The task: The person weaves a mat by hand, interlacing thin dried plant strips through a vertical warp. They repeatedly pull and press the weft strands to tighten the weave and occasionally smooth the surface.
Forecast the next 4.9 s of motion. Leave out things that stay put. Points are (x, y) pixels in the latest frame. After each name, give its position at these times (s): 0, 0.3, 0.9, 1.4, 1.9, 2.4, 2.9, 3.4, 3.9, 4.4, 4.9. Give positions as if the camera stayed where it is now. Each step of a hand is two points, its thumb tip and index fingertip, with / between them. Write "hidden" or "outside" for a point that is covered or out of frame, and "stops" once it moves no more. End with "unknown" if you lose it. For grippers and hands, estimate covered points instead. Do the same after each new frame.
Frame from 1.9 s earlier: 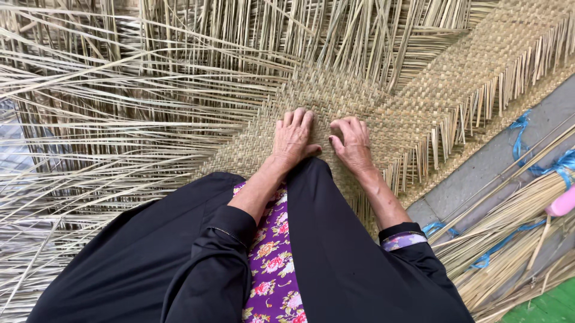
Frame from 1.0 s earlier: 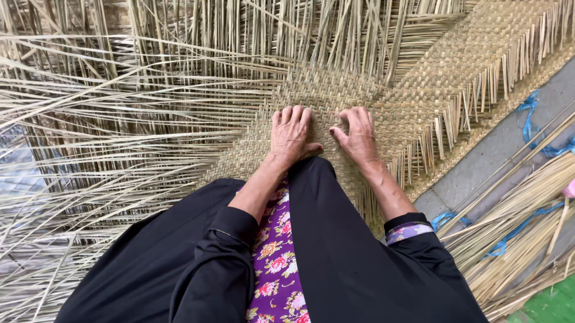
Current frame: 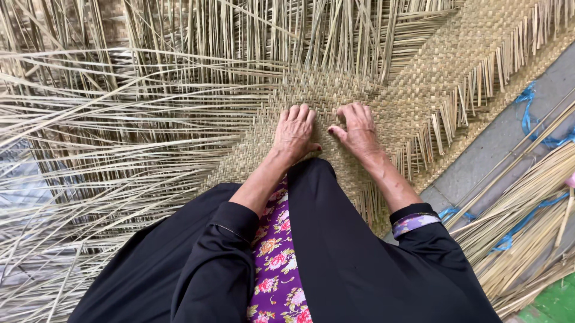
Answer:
bunch of dried weft strips: (202, 120) (204, 117) (206, 113) (207, 110) (208, 105) (209, 103) (208, 101) (209, 99) (210, 95) (211, 92) (216, 88)
left hand: (318, 150)/(311, 120) (318, 148)/(314, 119) (320, 145)/(312, 116) (320, 143)/(319, 108) (320, 142)/(316, 110) (320, 139)/(314, 108) (318, 136)/(315, 105) (320, 133)/(320, 103) (323, 132)/(326, 97) stops
right hand: (333, 130)/(339, 118) (335, 128)/(339, 120) (340, 126)/(339, 116) (341, 126)/(345, 111) (347, 122)/(345, 106) (347, 121)/(350, 101) (345, 121)/(349, 106) (346, 120)/(347, 106) (353, 113)/(353, 101) (353, 114)/(351, 95) (354, 112)/(360, 90)

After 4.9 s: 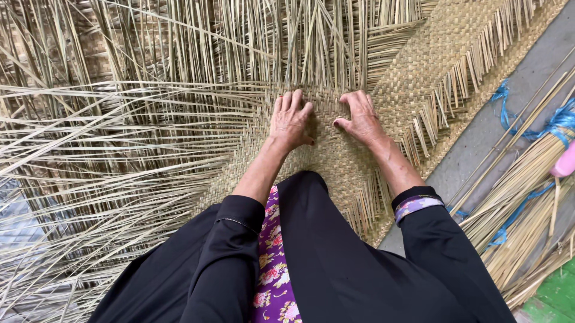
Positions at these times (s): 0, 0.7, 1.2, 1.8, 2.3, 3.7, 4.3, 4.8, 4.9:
bunch of dried weft strips: (202, 112) (201, 110) (202, 108) (200, 106) (206, 102) (209, 96) (205, 104) (208, 105) (204, 111)
left hand: (310, 142)/(306, 113) (311, 138)/(308, 105) (313, 137)/(311, 100) (313, 130)/(314, 95) (315, 126)/(316, 105) (316, 123)/(319, 76) (317, 129)/(319, 105) (319, 125)/(325, 102) (319, 133)/(323, 108)
right hand: (338, 123)/(342, 102) (339, 121)/(340, 100) (338, 121)/(338, 102) (334, 114)/(343, 96) (345, 108)/(344, 101) (345, 107)/(346, 88) (329, 134)/(342, 105) (354, 117)/(355, 97) (352, 118)/(354, 100)

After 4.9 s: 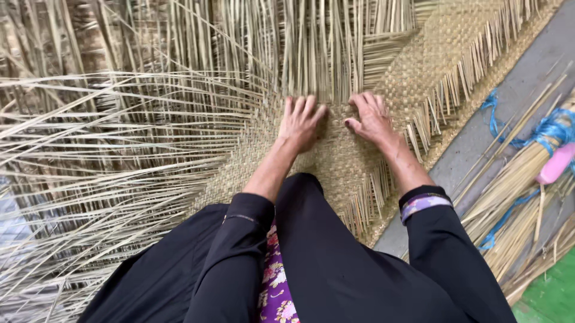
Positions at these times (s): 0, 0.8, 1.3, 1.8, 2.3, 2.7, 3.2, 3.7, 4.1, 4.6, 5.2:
bunch of dried weft strips: (202, 109) (138, 161) (136, 157) (131, 156) (134, 160) (134, 164) (134, 158) (136, 154) (134, 151) (137, 149) (133, 145)
left hand: (316, 134)/(321, 110) (254, 173)/(240, 149) (258, 166)/(239, 136) (232, 145)/(232, 122) (254, 165)/(247, 145) (260, 168)/(249, 151) (261, 166)/(252, 146) (261, 166)/(251, 141) (262, 165)/(252, 139) (262, 165)/(255, 137) (260, 166)/(250, 130)
right hand: (350, 120)/(352, 102) (264, 165)/(255, 151) (263, 162)/(256, 149) (262, 165)/(257, 150) (262, 163)/(254, 148) (268, 173)/(254, 154) (267, 157)/(258, 146) (270, 155)/(261, 139) (268, 153)/(265, 142) (269, 152)/(262, 138) (270, 152)/(262, 136)

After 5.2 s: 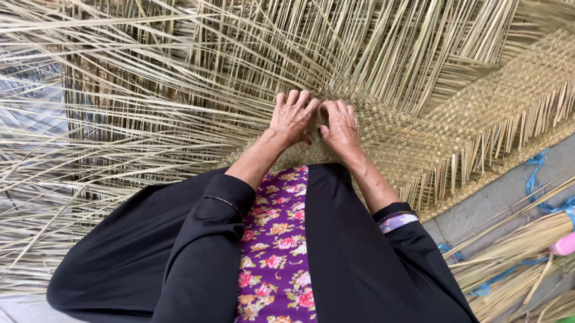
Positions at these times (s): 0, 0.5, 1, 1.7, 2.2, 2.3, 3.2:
right hand: (324, 134)/(324, 115) (332, 130)/(332, 113) (328, 125)/(327, 114) (341, 125)/(340, 114) (341, 124)/(340, 107) (340, 124)/(338, 103) (338, 123)/(341, 102)

